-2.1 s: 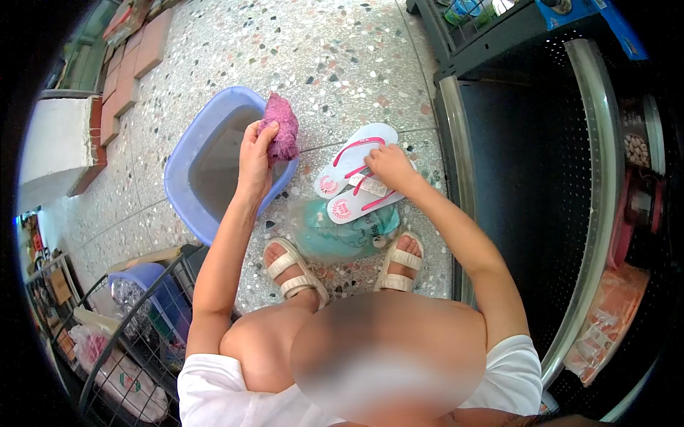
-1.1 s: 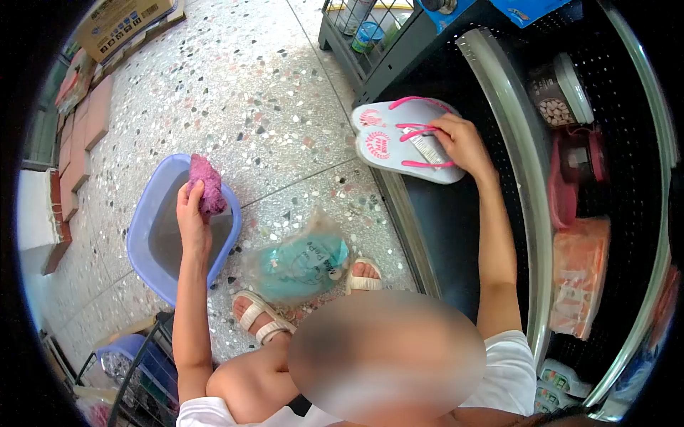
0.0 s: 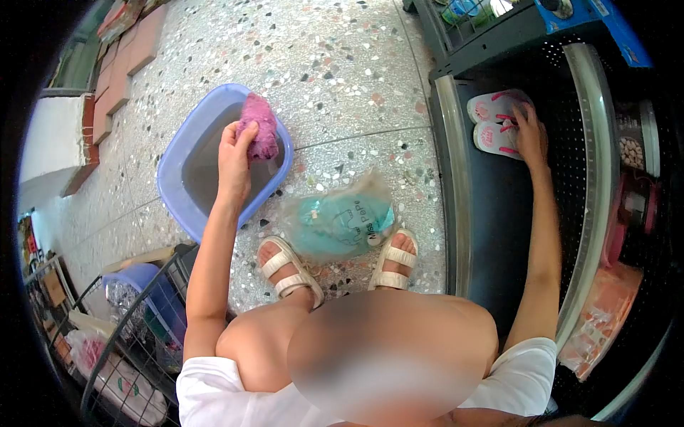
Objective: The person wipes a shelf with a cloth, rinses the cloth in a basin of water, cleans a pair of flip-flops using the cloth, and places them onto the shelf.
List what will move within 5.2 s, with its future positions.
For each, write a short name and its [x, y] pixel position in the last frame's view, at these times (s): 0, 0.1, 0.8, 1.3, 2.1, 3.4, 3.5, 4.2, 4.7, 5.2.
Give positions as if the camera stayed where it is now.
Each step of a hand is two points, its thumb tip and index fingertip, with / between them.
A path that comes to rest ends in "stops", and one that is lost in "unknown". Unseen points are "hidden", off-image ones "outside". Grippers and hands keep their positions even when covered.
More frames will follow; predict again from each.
pink-purple cloth: [258, 127] [276, 142] [393, 191] [404, 143] [351, 185] [317, 223] [318, 222] [326, 192] [339, 190] [384, 187]
plastic bag of teal slippers: [340, 222] [340, 222] [339, 222] [341, 199] [332, 188] [347, 185] [347, 185] [362, 161] stops
left hand: [254, 124]/[253, 121] [273, 144]/[268, 140] [289, 214]/[274, 202] [280, 194]/[281, 199] [334, 188]/[344, 183] [310, 240]/[301, 237] [310, 239]/[300, 232] [315, 211]/[307, 205] [317, 203]/[318, 185] [318, 202]/[313, 178]
right hand: [518, 126]/[512, 106] [489, 127]/[482, 105] [392, 177]/[385, 178] [404, 130]/[398, 128] [371, 169]/[359, 161] [327, 241]/[321, 233] [327, 241]/[321, 233] [336, 209]/[329, 201] [345, 208]/[336, 199] [396, 202]/[391, 191]

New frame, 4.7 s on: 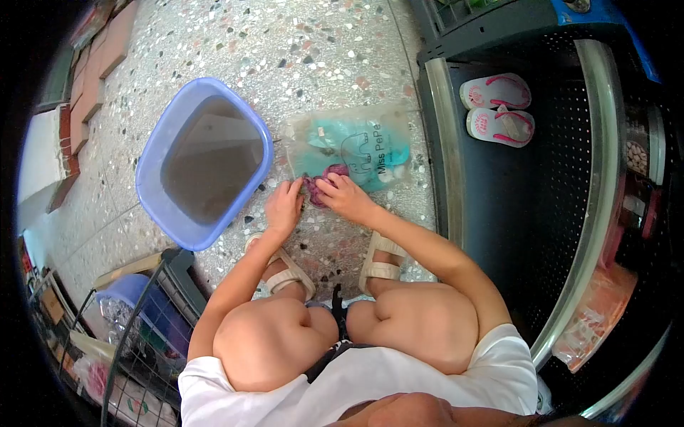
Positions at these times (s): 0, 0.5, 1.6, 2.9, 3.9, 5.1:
pink-purple cloth: [324, 183] [372, 179] [433, 195] hidden [197, 168] hidden
plastic bag of teal slippers: [351, 148] [350, 149] [368, 177] [511, 199] [499, 202] [499, 202]
left hand: [302, 198]/[302, 179] [302, 196]/[296, 171] [304, 189]/[301, 197] [498, 234]/[491, 229] [172, 193]/[176, 188] [181, 167]/[188, 161]
right hand: [331, 201]/[321, 193] [384, 194]/[379, 183] [439, 196]/[436, 181] [552, 224]/[555, 220] [212, 143]/[220, 141] [158, 174]/[176, 174]

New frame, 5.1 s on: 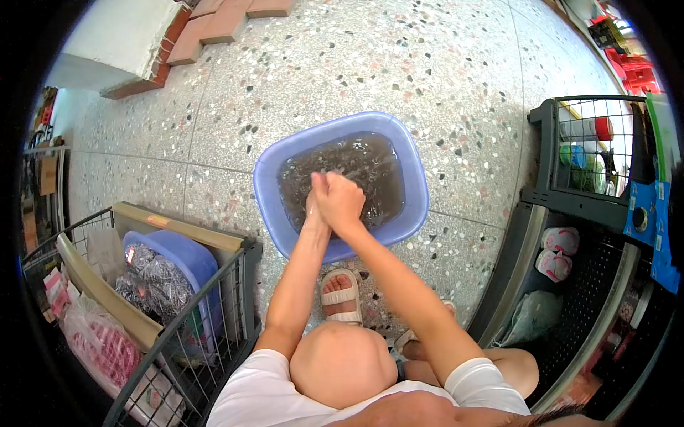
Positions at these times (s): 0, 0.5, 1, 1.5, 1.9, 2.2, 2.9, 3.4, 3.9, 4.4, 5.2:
pink-purple cloth: hidden [329, 186] [319, 183] [327, 184] [332, 185] [341, 191] [334, 198] [333, 207] [332, 202] hidden hidden
left hand: [320, 177]/[331, 177] [325, 195]/[305, 175] [306, 170]/[322, 171] [318, 180]/[331, 183] [317, 195]/[298, 178] [334, 207]/[320, 185] [316, 196]/[328, 188] [337, 203]/[344, 186] [352, 208]/[346, 208] [353, 208]/[351, 213] [363, 208]/[356, 207]
right hand: [315, 177]/[328, 187] [341, 193]/[343, 160] [320, 203]/[315, 189] [314, 174]/[324, 183] [355, 185]/[359, 157] [362, 187]/[356, 171] [352, 171]/[338, 165] [324, 184]/[309, 177] [317, 191]/[311, 194] [325, 179]/[322, 187] [336, 180]/[335, 183]

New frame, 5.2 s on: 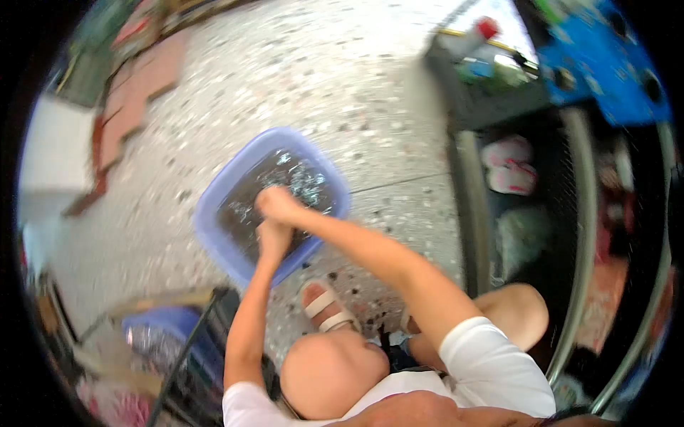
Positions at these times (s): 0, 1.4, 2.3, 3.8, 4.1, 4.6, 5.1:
pink-purple cloth: hidden [390, 105] [511, 117] [572, 379] [560, 367] [549, 376] [552, 382]
left hand: [290, 216]/[287, 218] [327, 97]/[335, 99] [514, 99]/[511, 91] [610, 258]/[615, 249] [561, 237]/[557, 237] [393, 343]/[386, 343] [418, 377]/[412, 380]
right hand: [260, 204]/[262, 207] [451, 103]/[436, 101] [530, 95]/[522, 62] [589, 379]/[587, 371] [579, 362]/[576, 361] [575, 353]/[574, 355] [575, 356]/[573, 364]

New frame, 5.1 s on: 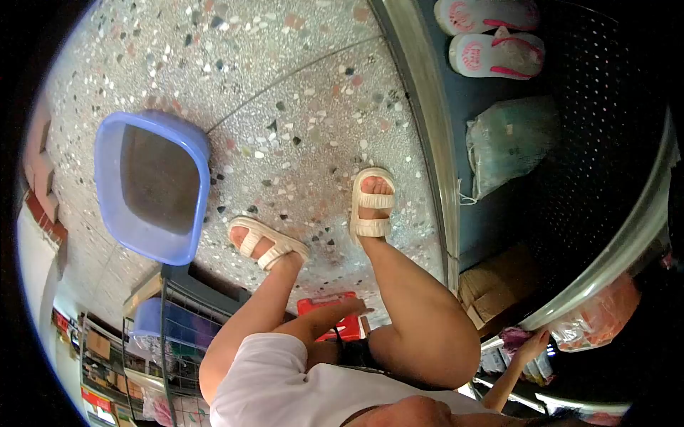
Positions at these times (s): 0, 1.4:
small red stool: [331, 317] [353, 306]
left hand: [370, 305]/[365, 306] [339, 294]/[329, 293]

